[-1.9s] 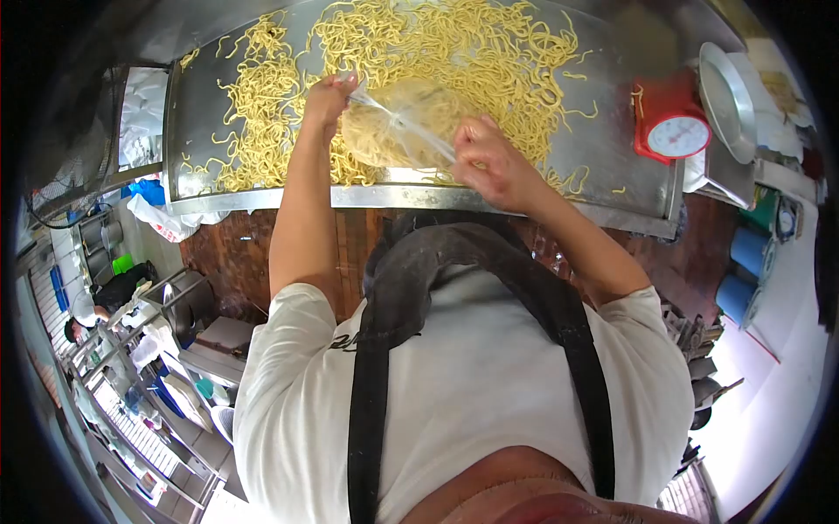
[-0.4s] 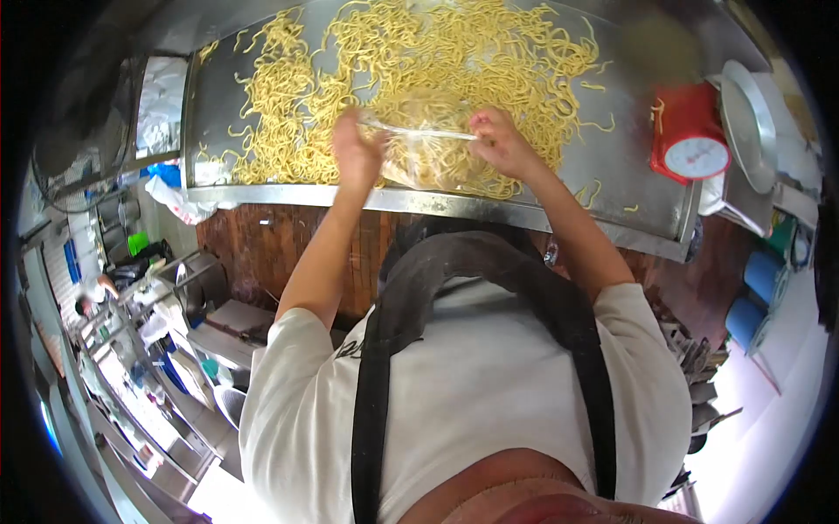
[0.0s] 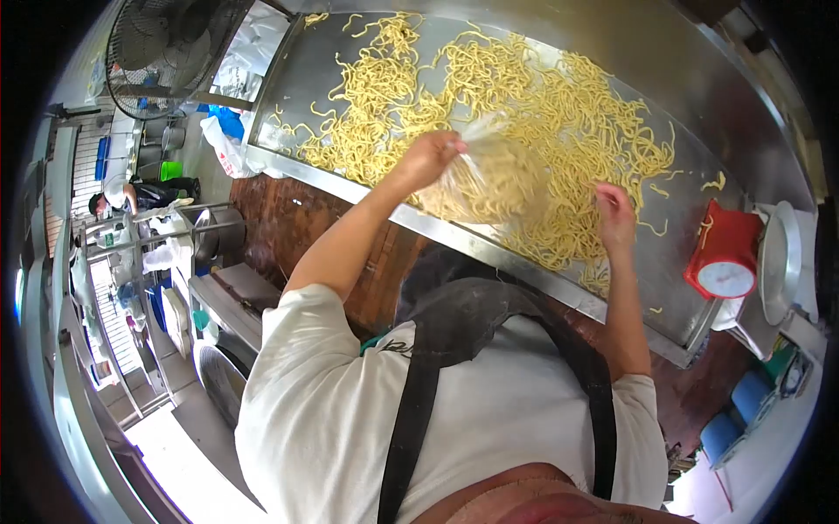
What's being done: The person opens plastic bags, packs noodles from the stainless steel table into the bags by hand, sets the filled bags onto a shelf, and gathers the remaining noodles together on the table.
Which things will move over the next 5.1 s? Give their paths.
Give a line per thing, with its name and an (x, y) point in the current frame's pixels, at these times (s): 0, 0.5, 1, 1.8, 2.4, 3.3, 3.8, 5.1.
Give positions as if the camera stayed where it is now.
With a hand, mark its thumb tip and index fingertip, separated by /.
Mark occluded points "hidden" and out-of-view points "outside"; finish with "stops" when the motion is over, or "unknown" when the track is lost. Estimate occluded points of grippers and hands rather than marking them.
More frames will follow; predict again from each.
clear plastic bag of noodles: (485, 178) (291, 66) stops
pile of loose yellow noodles: (505, 118) (505, 118) (505, 118) (433, 126) (475, 147) (516, 160) (508, 161) (508, 161)
left hand: (462, 148)/(457, 148) (266, 50)/(271, 55) (318, 18)/(305, 15) (426, 58)/(432, 45) (420, 80)/(409, 64) (423, 104)/(423, 89) (270, 139)/(269, 140) (377, 87)/(373, 84)
right hand: (600, 195)/(599, 189) (509, 153)/(507, 151) (460, 133)/(459, 131) (453, 148)/(452, 147) (463, 158)/(461, 157) (462, 151)/(458, 153) (467, 165)/(465, 165) (652, 222)/(668, 227)

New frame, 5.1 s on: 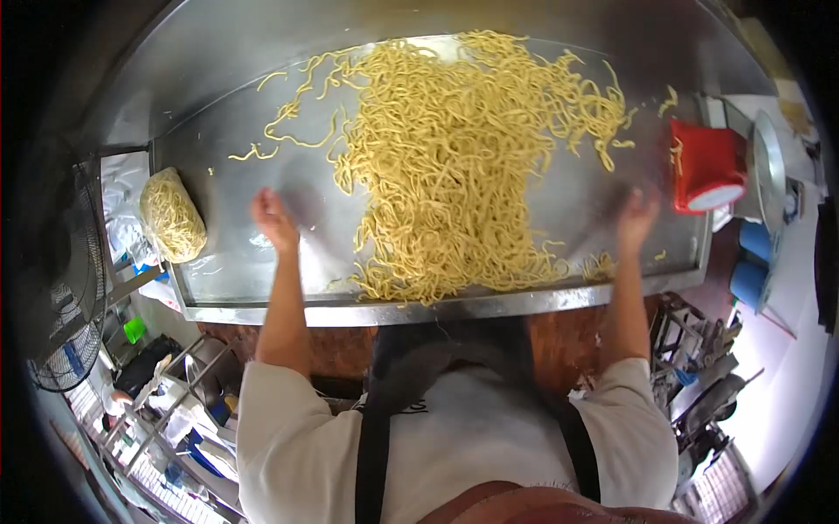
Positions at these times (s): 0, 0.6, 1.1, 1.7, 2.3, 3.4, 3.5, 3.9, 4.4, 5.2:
pile of loose yellow noodles: (448, 164) (440, 184) (448, 175) (457, 193) (479, 191) (429, 190) (447, 186) (446, 197) (453, 171) (431, 180)
left hand: (273, 194)/(267, 190) (366, 116)/(366, 104) (385, 49)/(363, 42) (371, 110)/(378, 101) (417, 84)/(410, 68) (355, 202)/(337, 184) (380, 194)/(366, 178) (338, 279)/(324, 270) (434, 195)/(419, 171) (383, 178)/(382, 146)
right hand: (636, 191)/(651, 186) (524, 110)/(525, 90) (610, 56)/(632, 62) (543, 110)/(532, 94) (662, 148)/(673, 141) (623, 227)/(643, 222) (538, 213)/(558, 199) (636, 262)/(648, 251) (459, 216)/(467, 178) (468, 162)/(466, 138)

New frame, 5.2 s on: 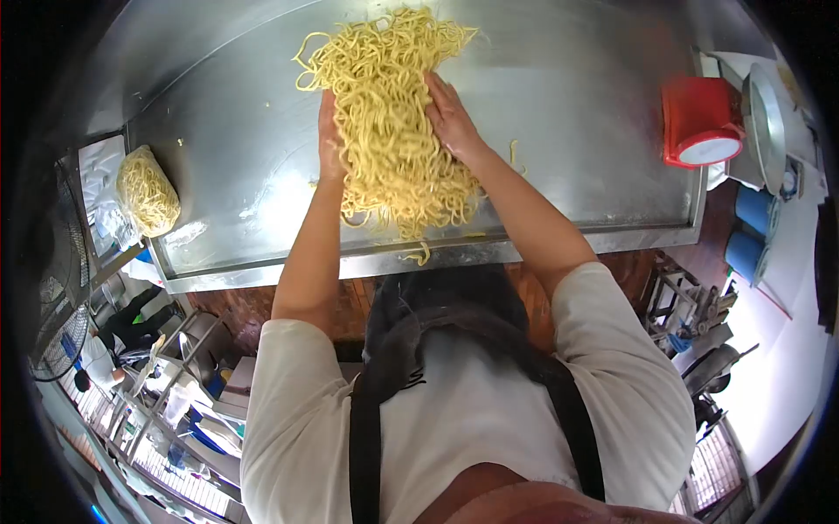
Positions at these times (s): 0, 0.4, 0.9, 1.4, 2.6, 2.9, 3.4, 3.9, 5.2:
pile of loose yellow noodles: (391, 124) (402, 148) (392, 134) (400, 150) (400, 150) (400, 151) (402, 161) (406, 163) (412, 163)
small clump of stuck noodles: hidden (530, 103) (530, 103) (530, 103) (645, 181) (659, 220) stops
left hand: (330, 122)/(332, 92) (351, 43)/(344, 33) (370, 152)/(363, 144) (309, 174)/(313, 165) (298, 175)/(314, 174) (319, 169)/(325, 165) (358, 180)/(346, 158) (378, 200)/(366, 176) (357, 189)/(364, 190)
right hand: (425, 102)/(423, 78) (418, 64)/(419, 39) (406, 150)/(400, 138) (495, 154)/(485, 134) (648, 166)/(649, 153) (426, 168)/(422, 137) (469, 180)/(459, 148) (484, 176)/(479, 140) (636, 188)/(628, 177)

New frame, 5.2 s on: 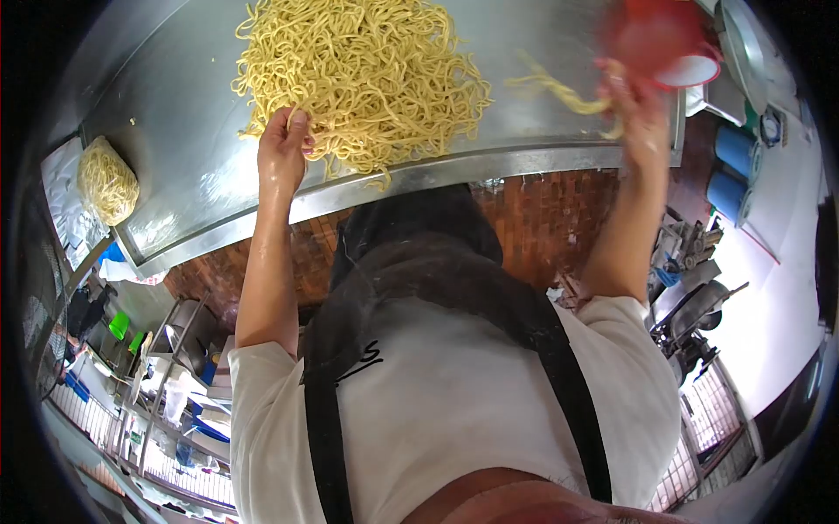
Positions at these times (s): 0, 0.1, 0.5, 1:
small clump of stuck noodles: (564, 92) (605, 99) (619, 105) (619, 105)
left hand: (301, 112)/(310, 115) (295, 116)/(305, 119) (287, 107)/(292, 99) (326, 125)/(298, 96)
right hand: (608, 74)/(598, 66) (664, 87)/(661, 78) (438, 110)/(432, 82) (413, 106)/(410, 77)

